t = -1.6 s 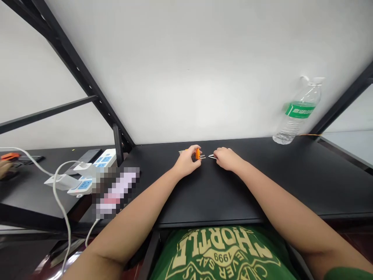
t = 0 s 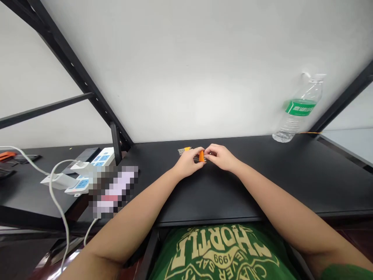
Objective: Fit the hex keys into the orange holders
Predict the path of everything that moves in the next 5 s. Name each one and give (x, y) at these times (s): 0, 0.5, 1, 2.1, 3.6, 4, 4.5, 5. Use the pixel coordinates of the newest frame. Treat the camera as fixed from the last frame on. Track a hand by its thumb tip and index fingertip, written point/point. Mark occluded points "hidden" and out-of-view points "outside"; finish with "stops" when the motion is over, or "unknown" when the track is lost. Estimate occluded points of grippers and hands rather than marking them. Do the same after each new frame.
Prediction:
right hand: (208, 155)/(206, 157) (220, 153)/(218, 155) (222, 163)/(221, 162) (212, 152)/(207, 155) (204, 155)/(206, 158) (205, 151)/(205, 154) (212, 149)/(215, 152) (221, 153)/(219, 154)

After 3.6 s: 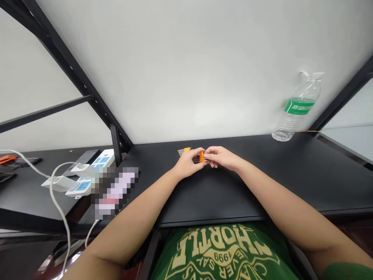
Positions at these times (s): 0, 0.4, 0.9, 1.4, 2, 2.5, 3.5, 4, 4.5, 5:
silver hex key: hidden hidden hidden (214, 153) (213, 154) (207, 153) (206, 155) stops
left hand: (205, 163)/(207, 157) (207, 161)/(207, 152) (205, 161)/(205, 150) (205, 163)/(204, 152) (204, 164)/(204, 151) (203, 163)/(204, 151) (204, 165)/(204, 152) (207, 166)/(207, 152) (208, 166)/(209, 155) (208, 167)/(211, 157)
right hand: (203, 156)/(205, 159) (203, 152)/(204, 154) (211, 149)/(214, 152) (220, 153)/(219, 154) (218, 160)/(217, 160) (214, 154)/(210, 156) (209, 155)/(205, 159) (205, 154)/(206, 151) (203, 156)/(205, 154) (203, 156)/(206, 154)

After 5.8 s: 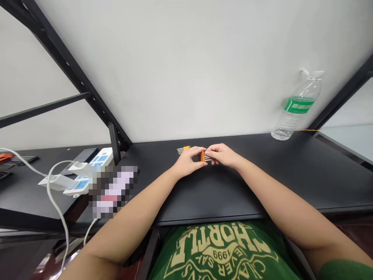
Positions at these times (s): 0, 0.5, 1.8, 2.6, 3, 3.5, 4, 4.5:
thin silver hex key: hidden hidden (215, 149) (209, 151) (208, 151) (207, 152) (207, 152) (209, 155)
right hand: (205, 153)/(207, 158) (204, 154)/(208, 160) (224, 156)/(223, 156) (215, 151)/(210, 155) (215, 150)/(210, 154) (212, 150)/(208, 153) (205, 152)/(210, 152) (205, 152)/(209, 158)

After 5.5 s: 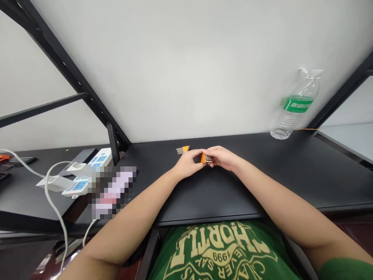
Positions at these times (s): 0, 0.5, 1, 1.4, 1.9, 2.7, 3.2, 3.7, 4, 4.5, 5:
small silver hex key: hidden (212, 149) (214, 149) (215, 156) (214, 155) (208, 151) (208, 155) hidden hidden hidden hidden
left hand: (207, 163)/(212, 156) (206, 164)/(208, 150) (205, 163)/(207, 149) (205, 163)/(207, 151) (203, 163)/(207, 151) (204, 163)/(207, 151) (205, 165)/(209, 155) (207, 165)/(211, 153) (208, 166)/(211, 156) (210, 165)/(212, 155) (209, 163)/(211, 148)
right hand: (203, 151)/(206, 158) (214, 148)/(218, 152) (220, 150)/(219, 151) (221, 156)/(219, 153) (217, 158)/(215, 157) (213, 155)/(213, 156) (208, 155)/(209, 158) (204, 153)/(208, 150) (203, 151)/(207, 153) (206, 150)/(207, 153) (205, 147)/(202, 149)

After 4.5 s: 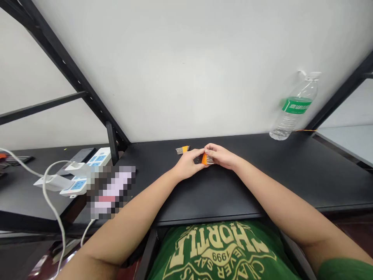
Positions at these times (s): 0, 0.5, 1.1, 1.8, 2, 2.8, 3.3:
orange hex key holder: (205, 159) (204, 154) (180, 135) (182, 150) stops
orange hex key holder: (185, 149) (185, 149) (185, 149) (207, 158) (204, 156) (202, 155) (197, 156)
left hand: (210, 165)/(212, 155) (209, 163)/(211, 148) (184, 137)/(181, 131) (186, 155)/(183, 146) (198, 164)/(201, 143) (204, 163)/(204, 154) (200, 163)/(197, 160)
right hand: (206, 150)/(207, 153) (205, 147)/(202, 150) (194, 163)/(191, 156) (206, 164)/(202, 155) (201, 164)/(202, 151) (205, 149)/(206, 150) (206, 149)/(207, 154)

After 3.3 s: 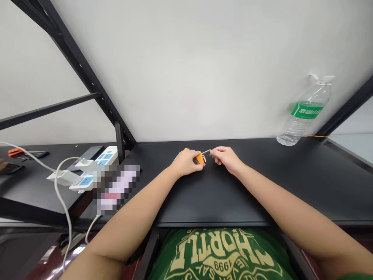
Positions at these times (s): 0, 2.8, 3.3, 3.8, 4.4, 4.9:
long silver hex key: (206, 152) (205, 164) stops

